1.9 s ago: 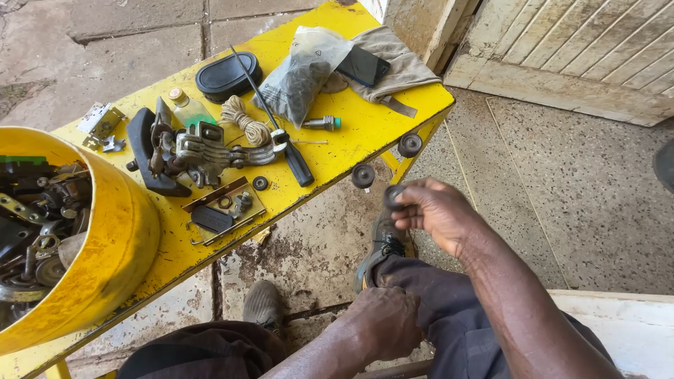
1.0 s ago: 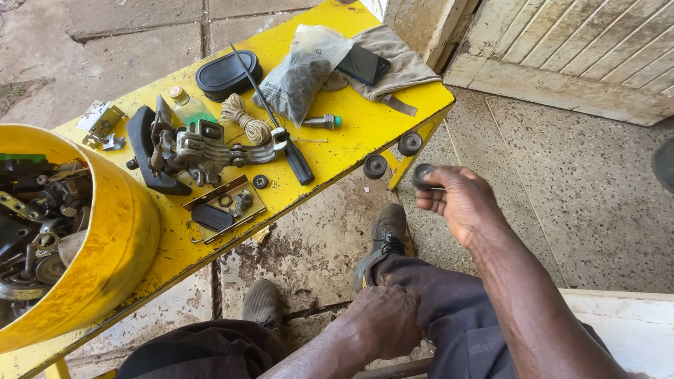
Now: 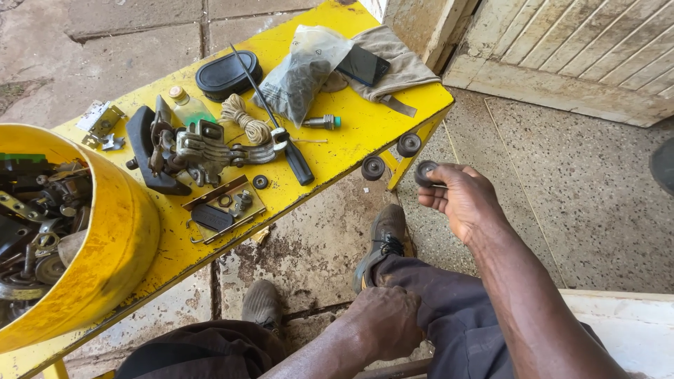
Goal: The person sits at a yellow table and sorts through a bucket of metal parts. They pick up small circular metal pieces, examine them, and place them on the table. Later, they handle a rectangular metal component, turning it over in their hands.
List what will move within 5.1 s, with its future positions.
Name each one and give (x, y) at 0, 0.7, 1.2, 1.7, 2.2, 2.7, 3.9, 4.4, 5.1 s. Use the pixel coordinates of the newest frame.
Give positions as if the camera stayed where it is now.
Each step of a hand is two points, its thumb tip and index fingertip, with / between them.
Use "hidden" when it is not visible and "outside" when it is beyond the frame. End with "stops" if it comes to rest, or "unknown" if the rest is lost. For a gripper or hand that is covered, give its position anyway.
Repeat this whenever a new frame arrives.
dark round metal roller: (428, 174) (414, 189) (429, 173) (429, 151) (417, 160) (420, 174) (429, 175) (413, 186) (449, 166)
right hand: (431, 176)/(436, 170) (417, 187)/(413, 188) (433, 178)/(426, 172) (440, 162)/(445, 143) (424, 170)/(429, 154) (423, 176)/(427, 169) (432, 177)/(439, 170) (418, 188)/(422, 180) (451, 166)/(459, 162)

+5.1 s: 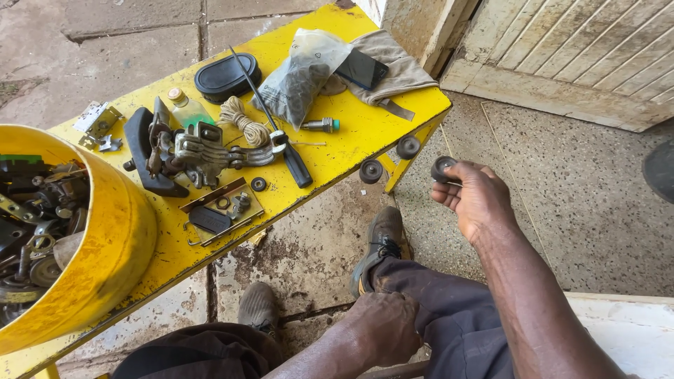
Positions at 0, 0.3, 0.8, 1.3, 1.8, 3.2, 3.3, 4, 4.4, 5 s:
dark round metal roller: (444, 169) (395, 196) (372, 219) (374, 216) (463, 163) (395, 195) (393, 201) (442, 167) (425, 178) (404, 197)
dark round metal roller: (371, 172) (359, 178) (335, 194) (339, 190) (353, 185) (381, 164) stops
right hand: (446, 169)/(455, 165) (404, 195)/(403, 188) (375, 221)/(376, 211) (379, 219)/(378, 208) (464, 164)/(474, 160) (400, 197)/(401, 188) (399, 203)/(399, 193) (445, 168)/(454, 163) (431, 180)/(430, 175) (409, 196)/(407, 192)

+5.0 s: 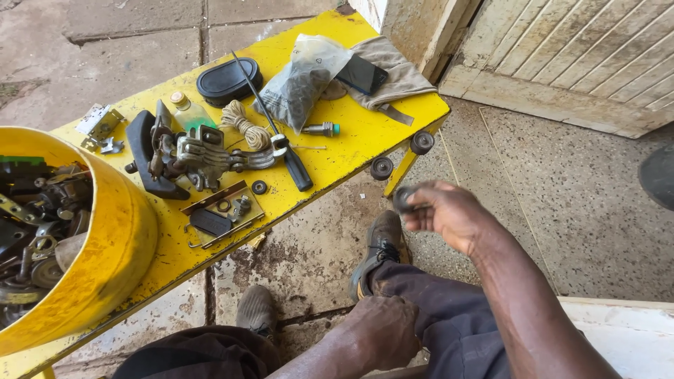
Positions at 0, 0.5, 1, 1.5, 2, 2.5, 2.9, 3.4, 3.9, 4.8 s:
dark round metal roller: (404, 200) (432, 174) (433, 175) (435, 174) (453, 165) (462, 160) (450, 162) (438, 170) (465, 158) (396, 209)
left hand: (417, 330)/(411, 332) (423, 332)/(407, 330) (414, 334)/(404, 321) (415, 337)/(405, 323) (417, 337)/(409, 327) (417, 338)/(412, 323) (419, 336)/(416, 309) (421, 333)/(414, 319) (417, 339)/(417, 311) (422, 340)/(420, 319)
right hand: (410, 200)/(407, 195) (435, 178)/(441, 170) (438, 176)/(446, 172) (441, 177)/(443, 171) (457, 165)/(459, 161) (463, 161)/(464, 157) (453, 164)/(460, 157) (442, 171)/(445, 165) (468, 158)/(465, 154) (400, 209)/(400, 203)

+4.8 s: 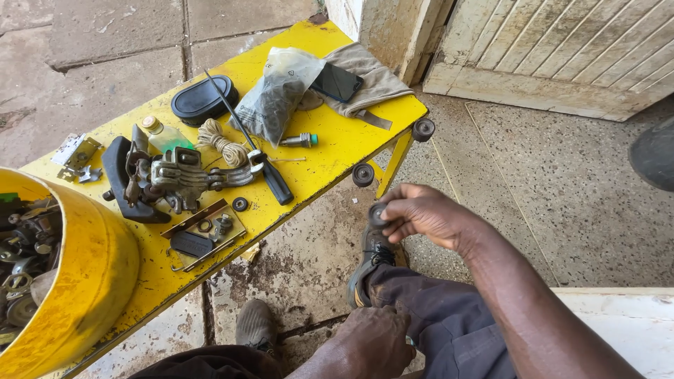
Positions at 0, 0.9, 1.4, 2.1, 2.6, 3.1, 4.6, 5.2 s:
dark round metal roller: (379, 215) (392, 201) (447, 155) (406, 181) (415, 173) hidden (393, 201) (429, 206)
dark round metal roller: (423, 130) (423, 130) (423, 130) (423, 130) (423, 130) (423, 130) (386, 184) (405, 208)
left hand: (414, 346)/(412, 324) (412, 344)/(404, 325) (408, 343)/(402, 335) (409, 341)/(405, 331) (411, 342)/(405, 331) (412, 344)/(403, 335) (417, 329)/(400, 314) (410, 330)/(404, 316)
right hand: (383, 215)/(383, 209) (398, 200)/(396, 195) (450, 156)/(453, 150) (410, 181)/(410, 173) (419, 172)/(421, 167) (420, 175)/(418, 165) (399, 171)/(387, 180) (411, 224)/(412, 196)

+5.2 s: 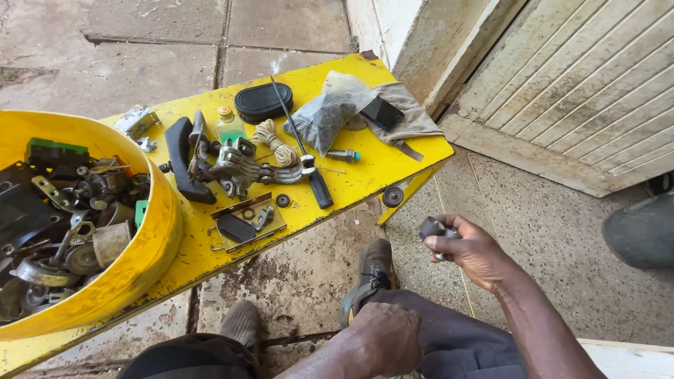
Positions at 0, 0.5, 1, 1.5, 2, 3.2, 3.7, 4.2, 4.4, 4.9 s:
dark round metal roller: (447, 234) (431, 227) (421, 229) (417, 229) (417, 229) (411, 240) (404, 245) (393, 246) (391, 244) (394, 236)
dark round metal roller: (431, 230) (433, 220) (427, 218) (419, 221) (418, 221) (406, 233) (411, 243) (407, 243) (405, 239) (409, 235)
left hand: (420, 342)/(411, 330) (419, 348)/(407, 335) (418, 353)/(406, 343) (417, 350)/(407, 344) (416, 347)/(406, 346) (409, 327)/(386, 340) (380, 229)/(386, 243) (368, 229)/(376, 243) (365, 227)/(372, 240) (369, 223)/(373, 234)
right hand: (429, 246)/(430, 222) (406, 234)/(420, 221) (395, 237)/(411, 221) (392, 241)/(407, 223) (390, 240)/(408, 222) (385, 253)/(401, 230) (386, 261)/(396, 232) (399, 241)/(391, 242) (393, 240)/(386, 234) (393, 230)/(388, 230)

